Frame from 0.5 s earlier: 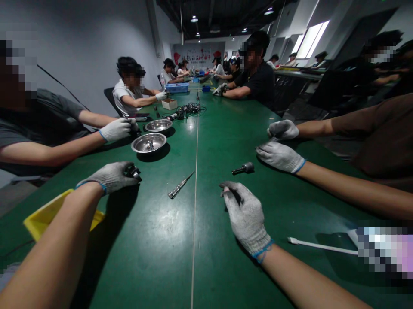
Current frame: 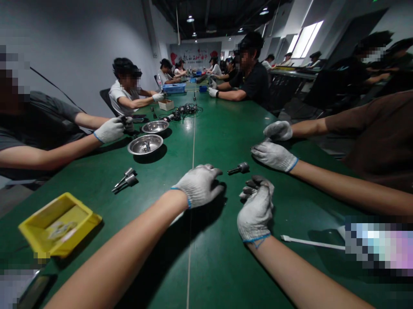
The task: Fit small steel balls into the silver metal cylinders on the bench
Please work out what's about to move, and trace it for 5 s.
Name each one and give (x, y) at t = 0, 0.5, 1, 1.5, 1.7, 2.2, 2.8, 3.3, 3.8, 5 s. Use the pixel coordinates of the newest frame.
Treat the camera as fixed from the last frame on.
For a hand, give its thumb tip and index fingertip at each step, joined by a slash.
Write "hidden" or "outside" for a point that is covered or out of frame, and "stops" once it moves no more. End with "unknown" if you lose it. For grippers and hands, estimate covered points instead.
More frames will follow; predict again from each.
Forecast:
silver metal cylinder with narrow stem: (240, 168) (241, 168) (227, 184) (251, 186) (245, 185) (238, 185) (236, 185) (235, 185) (229, 191) (224, 194)
left hand: (221, 185)/(219, 172) (235, 171)/(232, 172) (228, 193)/(230, 190) (224, 210)/(227, 201) (224, 206)/(226, 206) (215, 202)/(216, 205) (211, 201)/(214, 201) (207, 201)/(213, 200) (210, 181)/(204, 186) (214, 187)/(208, 187)
right hand: (262, 184)/(251, 180) (256, 181)/(254, 177) (231, 176)/(234, 174) (241, 182)/(248, 173) (234, 183)/(239, 177) (230, 184)/(232, 178) (228, 185)/(229, 180) (226, 185)/(228, 180) (217, 187)/(219, 184) (210, 190)/(213, 188)

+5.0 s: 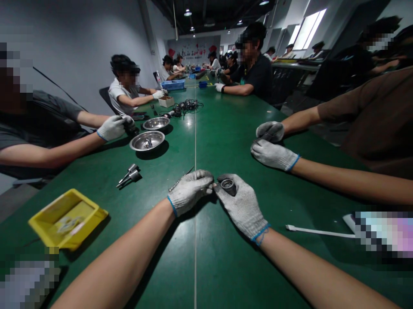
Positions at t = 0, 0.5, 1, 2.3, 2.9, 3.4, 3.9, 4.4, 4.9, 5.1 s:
left hand: (218, 180)/(211, 181) (218, 180)/(211, 180) (218, 182)/(212, 181) (208, 187)/(212, 188) (209, 189)/(215, 190) (208, 188)/(215, 188) (208, 187)/(214, 186) (213, 182)/(212, 179) stops
right hand: (214, 184)/(216, 182) (214, 185)/(216, 182) (214, 185)/(216, 183) (220, 188)/(216, 184) (220, 190)/(215, 182) (220, 191)/(215, 182) (221, 190)/(215, 181) (217, 183)/(218, 179) stops

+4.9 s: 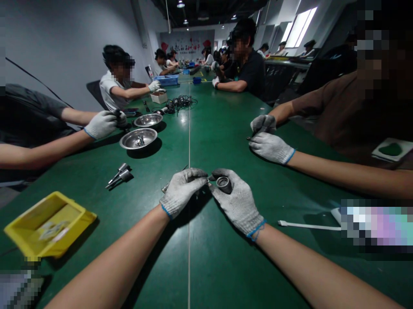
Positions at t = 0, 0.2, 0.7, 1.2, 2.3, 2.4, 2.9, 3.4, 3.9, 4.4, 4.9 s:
silver metal cylinder with narrow stem: (224, 184) (224, 185) (225, 184) (225, 183) (224, 184) (224, 184) (225, 183) (226, 192) (225, 192) (225, 194) (229, 183)
left hand: (209, 181)/(208, 178) (209, 181)/(208, 180) (210, 181)/(208, 185) (207, 181)/(210, 181) (204, 180)/(208, 182) (204, 181)/(208, 182) (202, 177)/(205, 178) (218, 185)/(224, 183) (221, 191)/(227, 192) (220, 192)/(227, 193) (199, 180)/(205, 178)
right hand: (210, 183)/(211, 175) (210, 183)/(211, 176) (212, 182)/(213, 174) (213, 182)/(214, 174) (211, 181)/(212, 176) (211, 181)/(212, 175) (213, 180)/(213, 176) (213, 192)/(211, 185) (212, 193)/(209, 187) (211, 193)/(208, 188) (218, 181)/(218, 178)

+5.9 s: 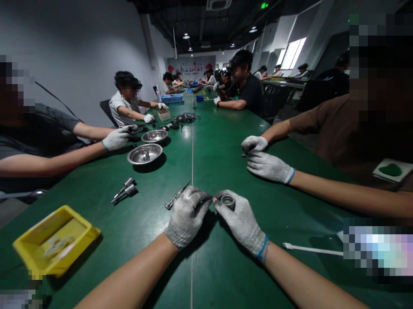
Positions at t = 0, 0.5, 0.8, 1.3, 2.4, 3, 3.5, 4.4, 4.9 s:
silver metal cylinder with narrow stem: (228, 202) (229, 202) (229, 202) (229, 201) (225, 204) (224, 210) (223, 212) stops
left hand: (208, 199)/(210, 198) (209, 200)/(211, 199) (208, 200)/(211, 199) (208, 200)/(211, 199) (214, 197)/(217, 200) (220, 209)/(224, 213) (220, 212)/(224, 217) (218, 215)/(223, 223) (220, 213)/(224, 222)
right hand: (214, 199)/(213, 202) (215, 200)/(214, 203) (215, 200)/(214, 204) (214, 199)/(213, 205) (219, 205)/(216, 201) (214, 212)/(211, 209) (212, 213)/(212, 214) (209, 216)/(211, 217) (209, 215)/(211, 215)

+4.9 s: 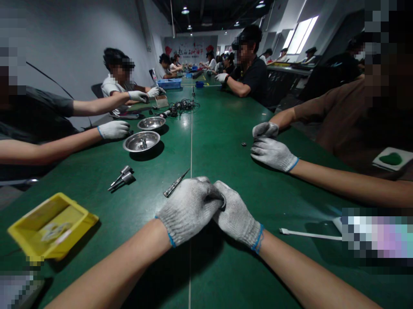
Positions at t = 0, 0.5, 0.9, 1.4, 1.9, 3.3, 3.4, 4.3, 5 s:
silver metal cylinder with narrow stem: (222, 202) (222, 199) (222, 197) (221, 195) (224, 192) (229, 189) (229, 188) (225, 190) (222, 196)
left hand: (218, 200)/(222, 208) (217, 197)/(222, 202) (218, 195)/(222, 201) (218, 195)/(213, 194) (201, 186)/(207, 183) (208, 185)/(213, 184) (208, 186)/(213, 186) (214, 185)/(218, 188) (214, 194)/(221, 198)
right hand: (207, 202)/(210, 202) (210, 200)/(208, 200) (211, 199)/(207, 197) (213, 198)/(208, 195) (215, 190)/(213, 190) (215, 187)/(213, 190) (214, 187)/(213, 190) (215, 194)/(213, 191) (211, 197)/(211, 200)

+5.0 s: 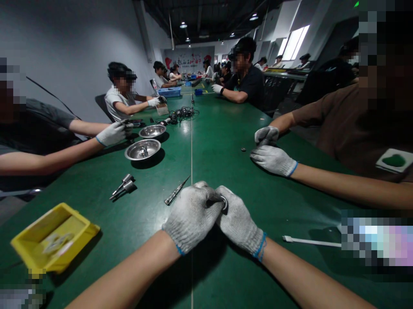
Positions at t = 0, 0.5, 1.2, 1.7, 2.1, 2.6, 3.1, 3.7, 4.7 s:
silver metal cylinder with narrow stem: (223, 203) (223, 205) (222, 203) (221, 202) (224, 199) (224, 201) (225, 201) (221, 195) (225, 202)
left hand: (216, 202)/(222, 205) (217, 203)/(219, 207) (217, 201)/(222, 208) (214, 198)/(211, 199) (212, 204)/(213, 197) (219, 206)/(219, 211) (220, 206)/(221, 211) (215, 201)/(215, 207) (219, 206)/(219, 213)
right hand: (213, 204)/(212, 207) (213, 205)/(210, 205) (216, 205)/(208, 201) (214, 202)/(211, 200) (215, 198)/(214, 196) (208, 198)/(210, 196) (209, 197)/(209, 194) (215, 199)/(218, 189) (219, 197)/(217, 195)

